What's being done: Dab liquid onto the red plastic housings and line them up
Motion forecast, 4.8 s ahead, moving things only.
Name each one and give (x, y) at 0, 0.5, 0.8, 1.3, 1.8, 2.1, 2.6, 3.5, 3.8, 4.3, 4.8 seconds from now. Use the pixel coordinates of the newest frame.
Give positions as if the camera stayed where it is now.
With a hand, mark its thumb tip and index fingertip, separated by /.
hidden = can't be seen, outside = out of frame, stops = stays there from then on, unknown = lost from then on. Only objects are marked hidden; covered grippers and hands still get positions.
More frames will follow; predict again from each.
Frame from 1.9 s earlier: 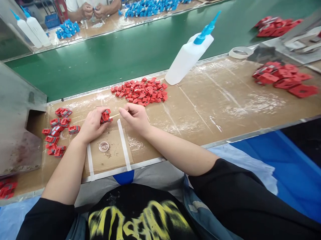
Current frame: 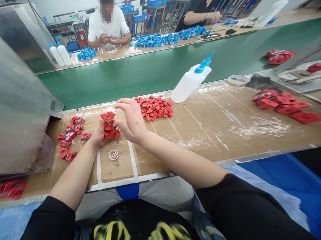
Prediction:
red plastic housing: (109, 127) (110, 128) (105, 129) (108, 128) (104, 119) (109, 123) (115, 124) (119, 127) (118, 127) (111, 121) (115, 127)
thin applicator stick: hidden hidden hidden hidden hidden (116, 152) (116, 152) (126, 124) (129, 124) hidden hidden
left hand: (102, 118)/(115, 117) (103, 120)/(116, 120) (94, 119)/(112, 119) (95, 117)/(112, 121) (112, 123)/(107, 113) (116, 128)/(112, 115) (122, 132)/(119, 117) (124, 133)/(124, 121) (124, 132)/(123, 120) (115, 124)/(112, 115) (117, 132)/(117, 125)
right hand: (115, 122)/(111, 107) (86, 75)/(91, 76) (135, 116)/(132, 112) (206, 117)/(214, 106) (179, 88)/(143, 96) (118, 155)/(129, 149) (117, 153)/(127, 153) (130, 121)/(139, 128) (134, 119)/(142, 128) (118, 116)/(121, 117) (115, 105)/(114, 104)

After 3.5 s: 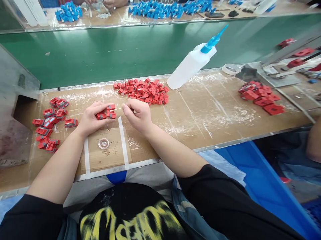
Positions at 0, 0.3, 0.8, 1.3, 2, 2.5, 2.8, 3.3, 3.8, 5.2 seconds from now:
red plastic housing: (109, 113) (109, 113) (95, 107) (99, 116) (103, 114) (107, 111) (115, 112) (124, 108) (124, 108) (117, 138)
left hand: (115, 120)/(115, 106) (115, 119)/(114, 105) (104, 109)/(101, 99) (107, 119)/(107, 110) (111, 119)/(110, 106) (111, 116)/(112, 114) (111, 117)/(112, 117) (114, 118)/(110, 98) (115, 114)/(116, 102) unknown
right hand: (124, 105)/(132, 114) (128, 104)/(136, 114) (108, 100)/(112, 101) (105, 86)/(104, 86) (112, 112)/(107, 109) (108, 120)/(104, 105) (109, 120)/(106, 109) (109, 115)/(112, 109) (108, 115)/(107, 109) (98, 133)/(101, 122)

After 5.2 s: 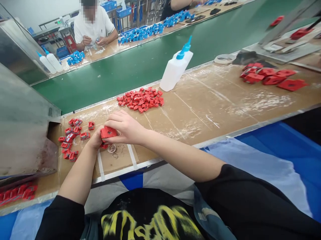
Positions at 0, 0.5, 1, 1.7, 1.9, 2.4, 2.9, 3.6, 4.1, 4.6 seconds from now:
red plastic housing: (108, 133) (103, 131) (127, 123) (149, 116) (199, 104) (263, 95) stops
red plastic housing: hidden hidden hidden (102, 121) (107, 123) (107, 121) (111, 125) (112, 126) (113, 126) (108, 125)
thin applicator stick: hidden hidden hidden hidden hidden hidden (113, 147) (112, 122) (113, 122) (112, 148)
right hand: (104, 138)/(105, 130) (100, 138)/(97, 124) (84, 186)/(65, 176) (140, 122)/(141, 116) (177, 106)/(181, 99) (110, 148)/(121, 144) (111, 147)/(121, 145) (111, 120)/(117, 124) (112, 120)/(119, 124) (111, 143)/(122, 139)

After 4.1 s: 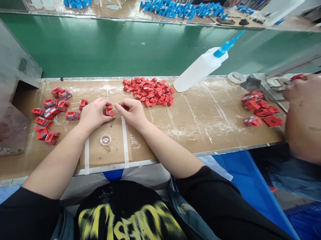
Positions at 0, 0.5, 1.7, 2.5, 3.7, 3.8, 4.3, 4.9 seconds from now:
red plastic housing: (109, 111) (104, 108) (109, 116) (110, 121) (116, 102) (119, 105) (124, 109) (196, 104)
thin applicator stick: (113, 107) (105, 138) hidden hidden hidden hidden hidden hidden
left hand: (114, 117)/(110, 107) (111, 112)/(107, 102) (114, 123)/(115, 120) (110, 122)/(112, 123) (116, 113)/(113, 94) (116, 114)/(115, 95) (123, 125)/(122, 102) (108, 111)/(106, 99)
right hand: (114, 103)/(120, 111) (106, 132)/(119, 130) (114, 113)/(112, 108) (115, 120)/(110, 117) (115, 106)/(110, 91) (115, 107)/(108, 102) (111, 118)/(112, 111) (184, 103)/(194, 101)

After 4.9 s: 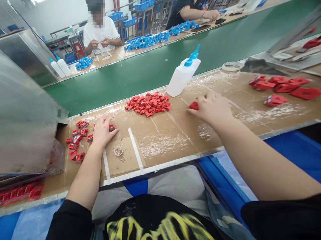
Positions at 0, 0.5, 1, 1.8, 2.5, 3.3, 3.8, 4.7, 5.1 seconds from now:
red plastic housing: (194, 106) (226, 96) stops
red plastic housing: (111, 127) (116, 124) (117, 128) (119, 127) (112, 124) (107, 128) (106, 126) (110, 125) (113, 122)
thin applicator stick: hidden hidden (123, 146) (123, 125) hidden hidden hidden hidden hidden
left hand: (119, 130)/(115, 121) (118, 124)/(117, 118) (124, 133)/(120, 127) (124, 133)/(119, 125) (119, 128)/(112, 119) (119, 129)/(114, 118) (117, 128)/(112, 117) (120, 128)/(115, 117) (124, 130)/(118, 114)
right hand: (183, 108)/(192, 104) (120, 149)/(131, 146) (125, 138)/(134, 138) (126, 123)/(134, 126) (121, 128)/(125, 128) (129, 113)/(126, 112) (121, 120)/(123, 119) (118, 123)/(116, 118) (115, 127)/(117, 127)

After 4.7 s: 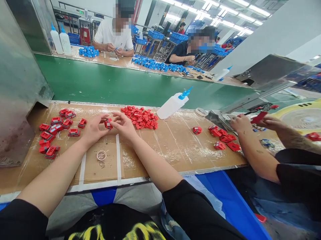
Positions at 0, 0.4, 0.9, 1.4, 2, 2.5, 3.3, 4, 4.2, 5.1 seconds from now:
red plastic housing: (108, 124) (115, 121) (116, 127) (198, 142) stops
red plastic housing: (82, 123) (82, 123) (82, 123) (103, 121) (110, 129) (111, 129) (110, 128) (108, 124) stops
thin applicator stick: hidden hidden hidden hidden (108, 154) (116, 127) (117, 130) (109, 146) hidden hidden
left hand: (110, 129)/(109, 117) (116, 133)/(114, 114) (112, 127)/(111, 119) (106, 122)/(108, 118) (113, 135)/(113, 125) (115, 136)/(114, 126) (114, 135)/(114, 124) (113, 131)/(110, 122) stops
right hand: (110, 123)/(109, 118) (107, 127)/(108, 127) (108, 131)/(112, 132) (136, 133)/(140, 136) (109, 150)/(120, 151) (118, 125)/(123, 131) (117, 132)/(123, 138) (109, 139)/(115, 145) (104, 149)/(104, 147) (123, 116)/(122, 115)

